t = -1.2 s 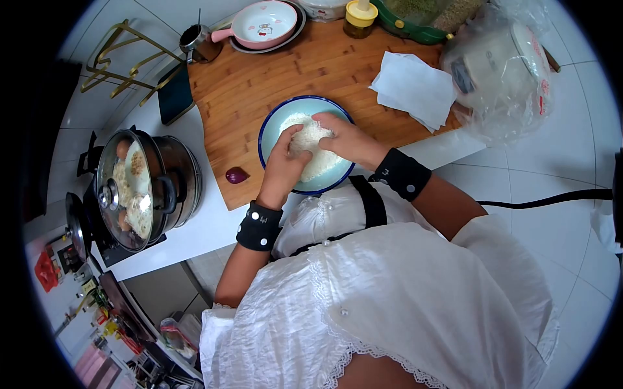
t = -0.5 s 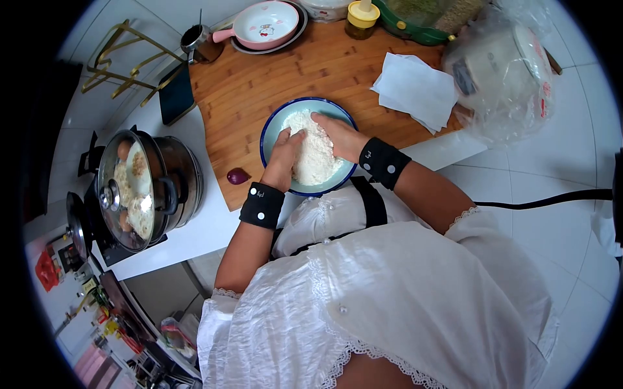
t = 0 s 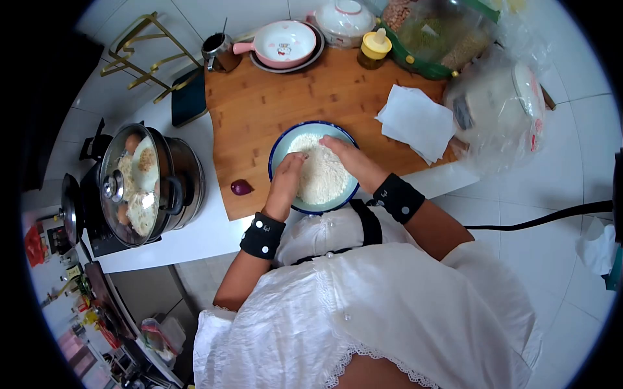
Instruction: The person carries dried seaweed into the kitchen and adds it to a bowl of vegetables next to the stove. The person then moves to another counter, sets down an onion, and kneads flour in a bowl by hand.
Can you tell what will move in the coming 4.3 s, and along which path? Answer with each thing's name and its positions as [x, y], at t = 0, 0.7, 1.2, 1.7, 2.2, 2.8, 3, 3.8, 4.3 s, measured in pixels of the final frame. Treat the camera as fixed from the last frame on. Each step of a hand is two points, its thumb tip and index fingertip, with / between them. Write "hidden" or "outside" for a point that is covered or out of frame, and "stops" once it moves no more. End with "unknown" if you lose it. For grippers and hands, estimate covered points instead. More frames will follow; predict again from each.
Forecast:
left hand: [302, 155]/[308, 154] [311, 159]/[310, 149] [321, 201]/[315, 160] [309, 171]/[306, 148] [309, 168]/[296, 151] [304, 153]/[306, 149] [298, 149]/[308, 148] stops
right hand: [327, 133]/[316, 140] [324, 142]/[318, 147] [333, 186]/[320, 158] [328, 160]/[321, 143] [332, 154]/[335, 142] [326, 138]/[308, 146] [328, 134]/[311, 144] [331, 138]/[327, 152] [333, 135]/[316, 143]

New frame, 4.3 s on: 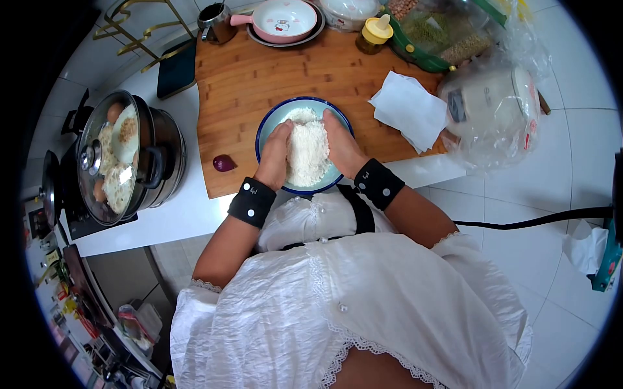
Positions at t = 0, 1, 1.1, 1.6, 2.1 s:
left hand: [289, 122]/[302, 122] [289, 123]/[302, 125] [297, 132]/[306, 134] [306, 183]/[308, 142] [295, 154]/[296, 128]
right hand: [327, 113]/[307, 121] [315, 119]/[301, 127] [313, 128]/[302, 132] [320, 171]/[310, 139] [317, 148]/[314, 128]

